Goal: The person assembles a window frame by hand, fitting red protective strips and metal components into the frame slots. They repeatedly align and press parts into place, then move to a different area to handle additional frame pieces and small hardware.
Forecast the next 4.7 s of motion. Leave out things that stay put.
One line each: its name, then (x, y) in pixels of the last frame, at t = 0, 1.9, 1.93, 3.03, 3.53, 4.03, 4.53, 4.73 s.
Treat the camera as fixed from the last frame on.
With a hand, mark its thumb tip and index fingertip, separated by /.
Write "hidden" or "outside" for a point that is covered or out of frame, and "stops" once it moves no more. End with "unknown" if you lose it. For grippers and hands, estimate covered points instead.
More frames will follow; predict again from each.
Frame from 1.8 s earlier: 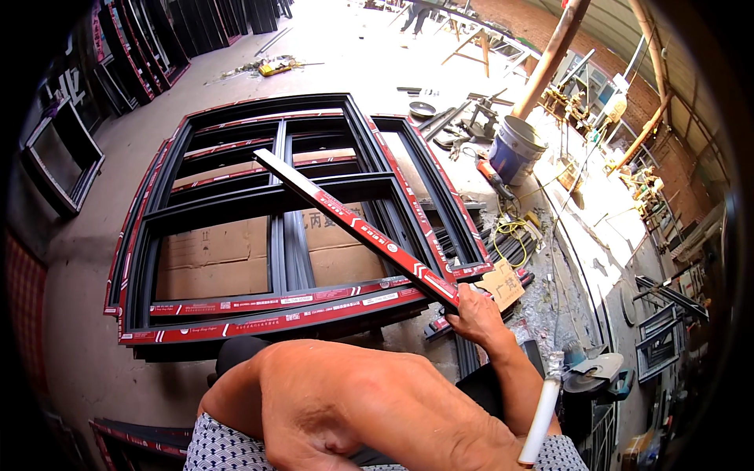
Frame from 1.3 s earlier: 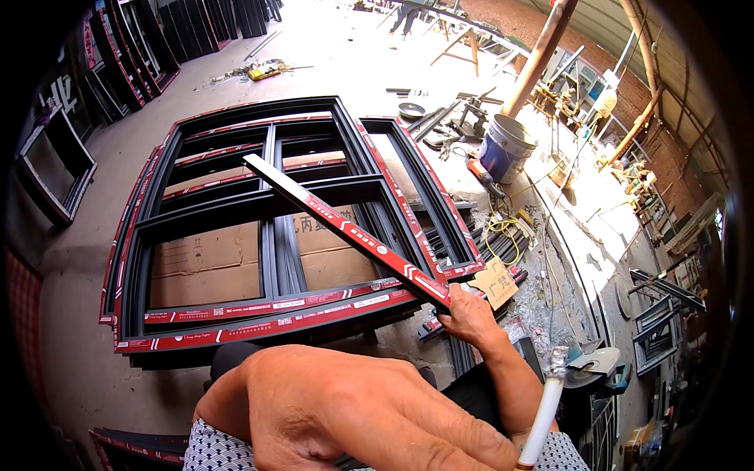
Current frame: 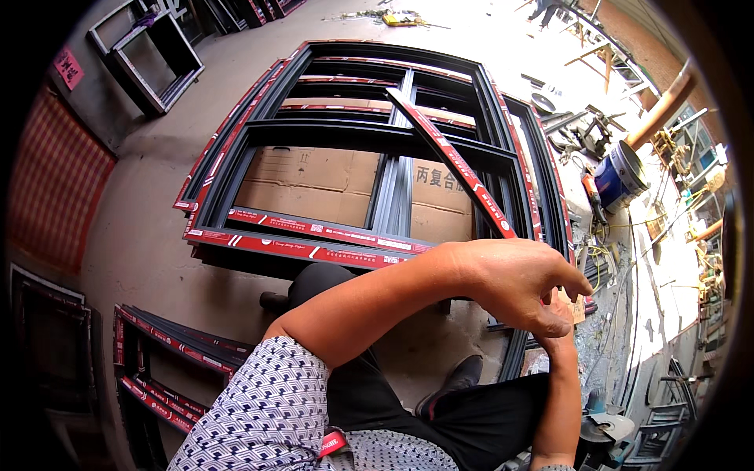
black frame bar with red protective film: (459, 167) (464, 177) (464, 177) (463, 177) (464, 178) (465, 176) (465, 181) (467, 186)
left hand: (558, 335)/(577, 287) (539, 324)/(558, 276) (539, 323)/(558, 276) (538, 314)/(554, 270) stops

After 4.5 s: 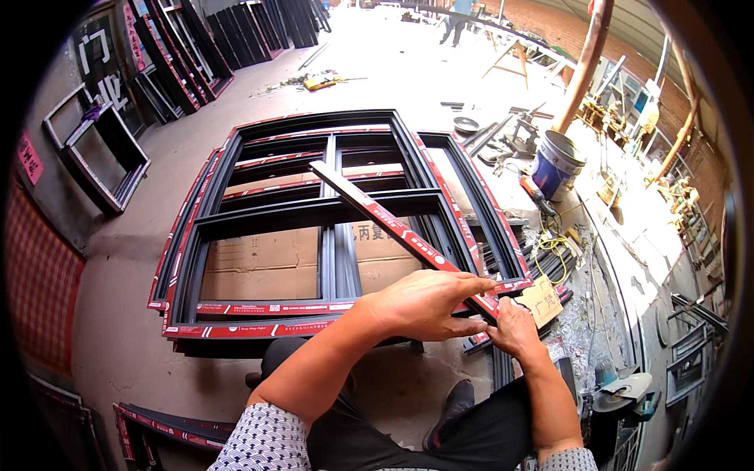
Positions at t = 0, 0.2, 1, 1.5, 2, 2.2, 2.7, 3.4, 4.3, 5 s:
black frame bar with red protective film: (398, 230) (401, 234) (408, 242) stops
left hand: (482, 330)/(490, 283) (481, 330)/(491, 283) (464, 323)/(476, 279) stops
right hand: (490, 326)/(504, 311) (488, 327)/(503, 311) (477, 327)/(495, 310) (476, 326)/(494, 310) (476, 324)/(493, 307) (474, 323)/(492, 306) (473, 323)/(490, 305) (473, 324)/(490, 306) stops

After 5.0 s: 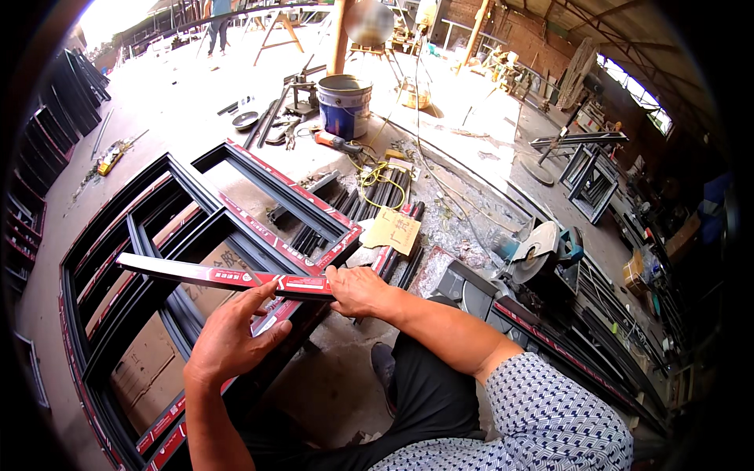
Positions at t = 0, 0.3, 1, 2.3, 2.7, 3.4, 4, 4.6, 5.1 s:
right hand: (334, 304)/(339, 279) (334, 305)/(339, 280) (334, 305)/(340, 279) (333, 302)/(338, 275) (333, 302)/(338, 276) (335, 302)/(339, 277) (339, 297)/(339, 281) (343, 296)/(345, 275) (345, 290)/(345, 270)

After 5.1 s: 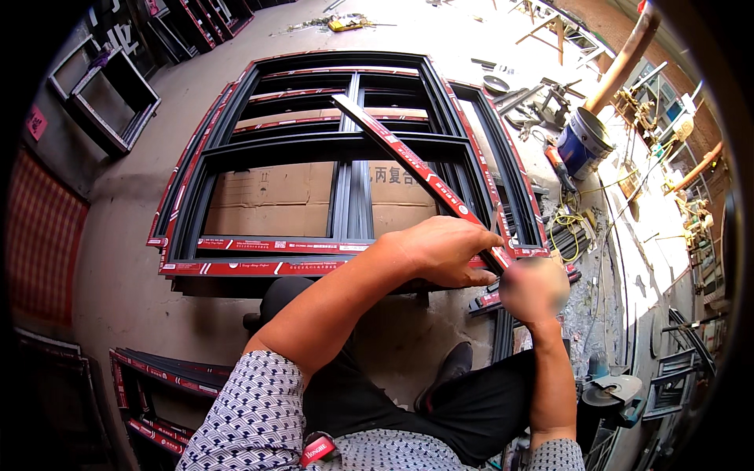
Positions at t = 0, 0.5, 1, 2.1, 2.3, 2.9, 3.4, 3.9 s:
black frame bar with red protective film: (422, 171) (421, 169) (427, 176) (425, 173) (438, 181) (422, 165) (426, 175) (426, 183)
cigarette: (492, 224) (493, 221) (491, 219) (441, 168) (448, 171) (436, 157) (431, 170) (403, 169)
left hand: (489, 283)/(492, 245) (488, 282)/(490, 246) (486, 279)/(488, 242) (454, 215)/(440, 202) (460, 218)/(445, 205) (453, 211)/(435, 199) (443, 224)/(433, 202) (414, 213)/(411, 184)
right hand: (507, 287)/(520, 272) (507, 287)/(521, 261) (505, 287)/(522, 256) (490, 214)/(519, 188) (339, 368)/(328, 316) (511, 259)/(523, 244) (494, 265)/(507, 245) (478, 276)/(496, 255)

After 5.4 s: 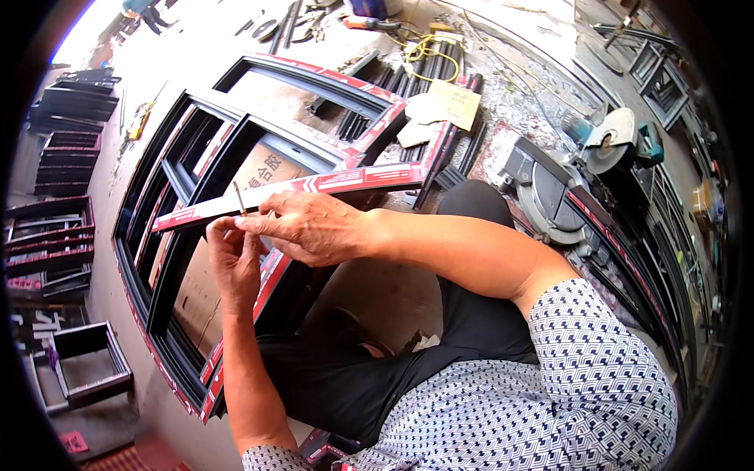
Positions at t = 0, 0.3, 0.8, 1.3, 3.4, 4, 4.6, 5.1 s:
cigarette: (239, 198) (256, 196) (259, 172) (372, 55) (346, 104) (340, 114) stops
left hand: (253, 227)/(240, 223) (259, 228)/(244, 222) (262, 225)/(248, 225) (251, 227)/(247, 238) (259, 235)/(258, 233) (264, 231)/(263, 236) stops
right hand: (274, 240)/(245, 225) (274, 243)/(241, 223) (278, 223)/(257, 196) (365, 82)/(362, 79) (345, 131)/(347, 128) (342, 144)/(343, 140) stops

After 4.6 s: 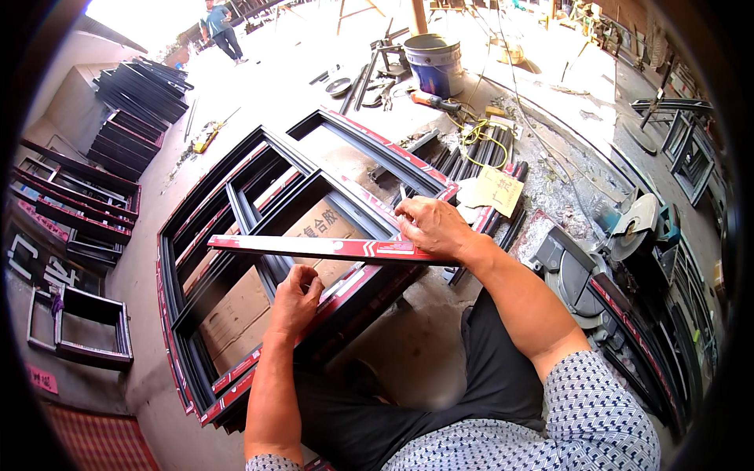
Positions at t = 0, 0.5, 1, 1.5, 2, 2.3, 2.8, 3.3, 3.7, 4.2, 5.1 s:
left hand: (319, 278)/(314, 276) (321, 278)/(316, 277) (322, 279)/(317, 279) (320, 282)/(315, 282) (311, 280)/(307, 281) (305, 280)/(301, 281) (305, 285)/(302, 285) (313, 291)/(309, 294) stops

